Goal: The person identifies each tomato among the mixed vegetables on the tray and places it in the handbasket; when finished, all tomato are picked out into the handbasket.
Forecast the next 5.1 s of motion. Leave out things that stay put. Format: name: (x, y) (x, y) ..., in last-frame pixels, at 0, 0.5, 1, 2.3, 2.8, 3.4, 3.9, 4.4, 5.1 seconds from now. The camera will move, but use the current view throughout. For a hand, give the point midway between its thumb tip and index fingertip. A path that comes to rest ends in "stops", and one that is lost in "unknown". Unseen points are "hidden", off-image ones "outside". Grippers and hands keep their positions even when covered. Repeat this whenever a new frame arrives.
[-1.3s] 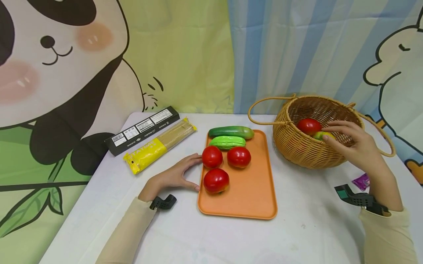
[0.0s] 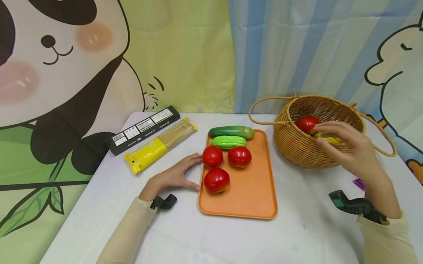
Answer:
red tomato: (239, 157) (239, 157) (239, 157) (240, 160) (245, 167) (247, 168) (250, 166) (256, 162) (270, 151)
right hand: (317, 138) (297, 147) (270, 162) (240, 161) (239, 170) (242, 170) (244, 170) (251, 165) (268, 155)

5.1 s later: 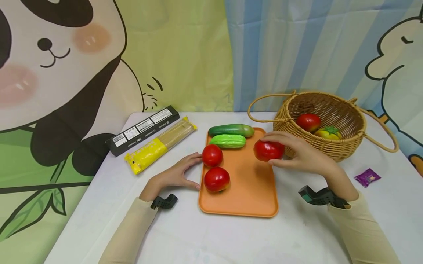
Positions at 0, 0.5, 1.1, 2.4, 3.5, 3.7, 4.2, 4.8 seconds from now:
red tomato: (269, 150) (281, 142) (295, 135) (320, 119) hidden hidden hidden hidden
right hand: (267, 154) (278, 147) (294, 140) (319, 119) (317, 127) (317, 128) (315, 128) (310, 132)

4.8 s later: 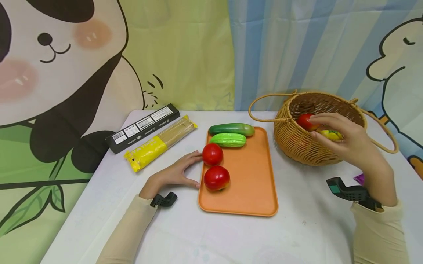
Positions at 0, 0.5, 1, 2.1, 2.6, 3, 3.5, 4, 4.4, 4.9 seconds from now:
red tomato: (217, 178) (217, 178) (217, 178) (217, 178) (217, 178) (217, 179) (224, 186) (231, 189) (235, 185) (240, 178)
right hand: (312, 132) (297, 138) (277, 147) (232, 178) (224, 183) (216, 182) (220, 189) (226, 192) (229, 189) (234, 182)

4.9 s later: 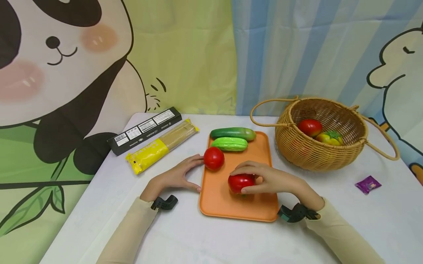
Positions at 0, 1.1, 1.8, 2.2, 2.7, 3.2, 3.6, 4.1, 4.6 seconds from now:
red tomato: (241, 182) (255, 167) (270, 156) (278, 150) (291, 143) (306, 136) (317, 131) (327, 127) (328, 128)
right hand: (235, 185) (251, 172) (268, 160) (276, 154) (288, 147) (306, 140) (316, 135) (328, 128) (326, 129)

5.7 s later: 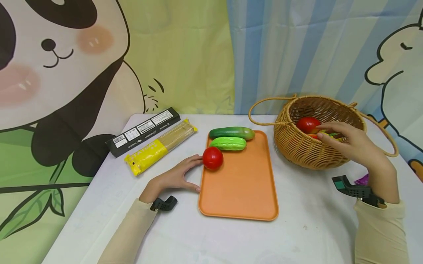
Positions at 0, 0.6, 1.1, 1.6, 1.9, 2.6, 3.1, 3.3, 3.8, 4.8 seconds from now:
right hand: (318, 134) (319, 131) (316, 131) (310, 136) (296, 141) (277, 148) (258, 153) (249, 154) (231, 159) (212, 165)

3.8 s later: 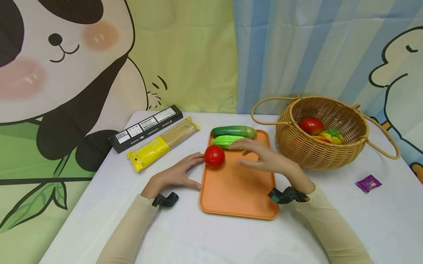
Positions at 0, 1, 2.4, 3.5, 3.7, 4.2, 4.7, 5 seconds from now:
red tomato: (214, 156) (214, 157) (228, 166) (235, 158) (238, 156) (245, 151) (256, 142) (264, 136)
right hand: (233, 157) (213, 163) (222, 170) (229, 163) (231, 161) (239, 156) (250, 146) (258, 139)

